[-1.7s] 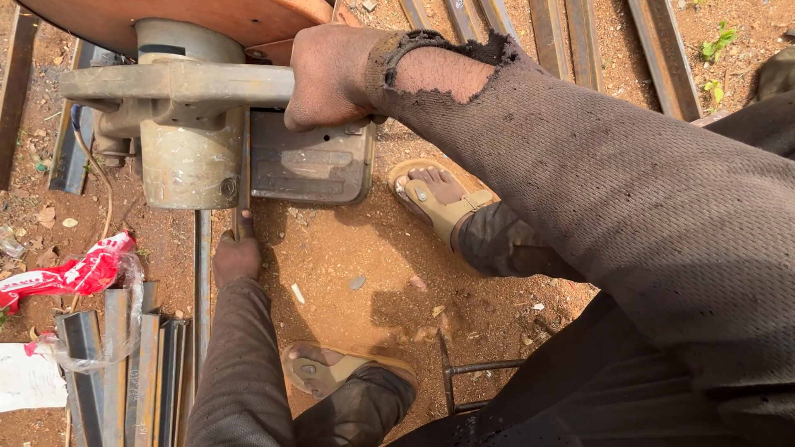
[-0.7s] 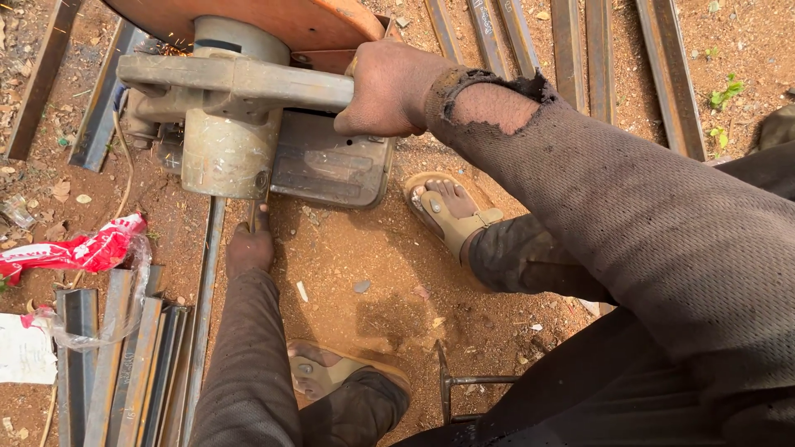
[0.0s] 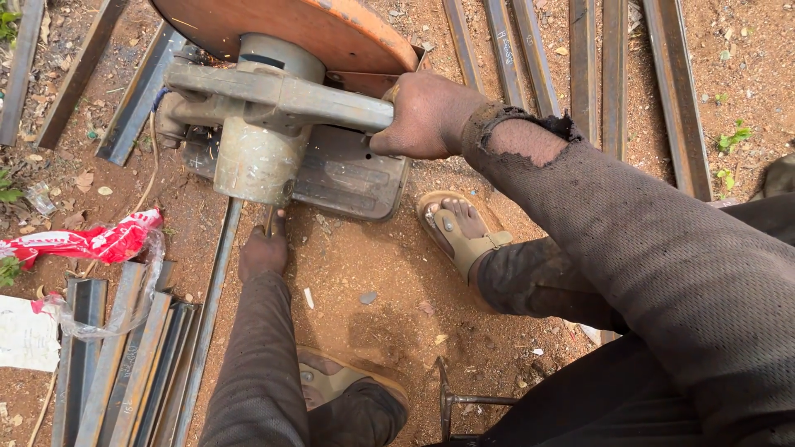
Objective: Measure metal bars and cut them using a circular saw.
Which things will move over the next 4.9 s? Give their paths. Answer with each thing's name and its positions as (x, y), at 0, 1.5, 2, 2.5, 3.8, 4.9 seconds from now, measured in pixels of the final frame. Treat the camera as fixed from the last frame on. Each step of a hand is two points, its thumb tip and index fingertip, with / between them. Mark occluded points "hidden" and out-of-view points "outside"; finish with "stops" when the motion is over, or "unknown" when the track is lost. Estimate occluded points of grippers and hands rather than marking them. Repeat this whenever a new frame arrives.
chop saw with orange blade guard: (276, 92) (281, 107) (282, 108) (287, 109) (235, 67) (235, 67)
rusty angle iron bar: (271, 217) (273, 229) (273, 228) (274, 227) (302, 223) hidden
left hand: (276, 215)/(260, 230) (280, 222)/(264, 237) (277, 226)/(267, 243) (277, 226)/(272, 246) (287, 283)/(286, 267) unknown
right hand: (378, 150)/(396, 121) (388, 155)/(417, 144) (389, 157)/(412, 142) (390, 159)/(404, 142) unknown

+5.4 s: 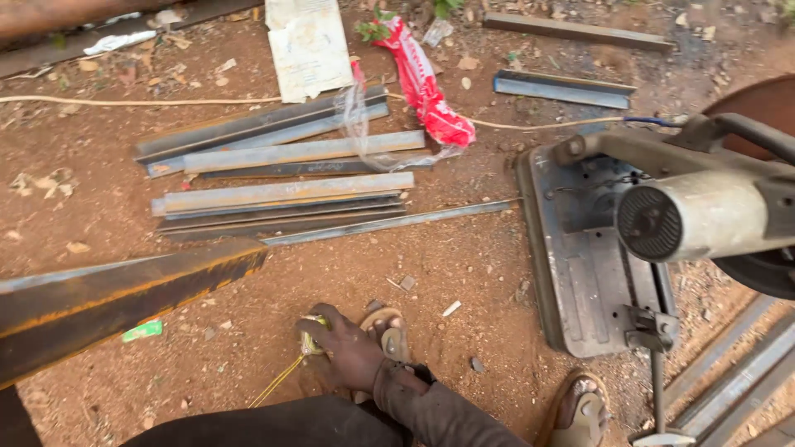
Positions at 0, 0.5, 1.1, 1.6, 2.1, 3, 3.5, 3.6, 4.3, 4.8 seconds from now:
rusty angle iron bar: hidden (565, 338) (579, 272) (546, 229) (521, 195) (596, 299) (634, 332) (551, 249) (544, 236) (535, 235)
yellow tape measure: (313, 335) outside outside outside outside outside outside outside outside outside
right hand: (308, 366)/(297, 326) outside outside outside outside unknown

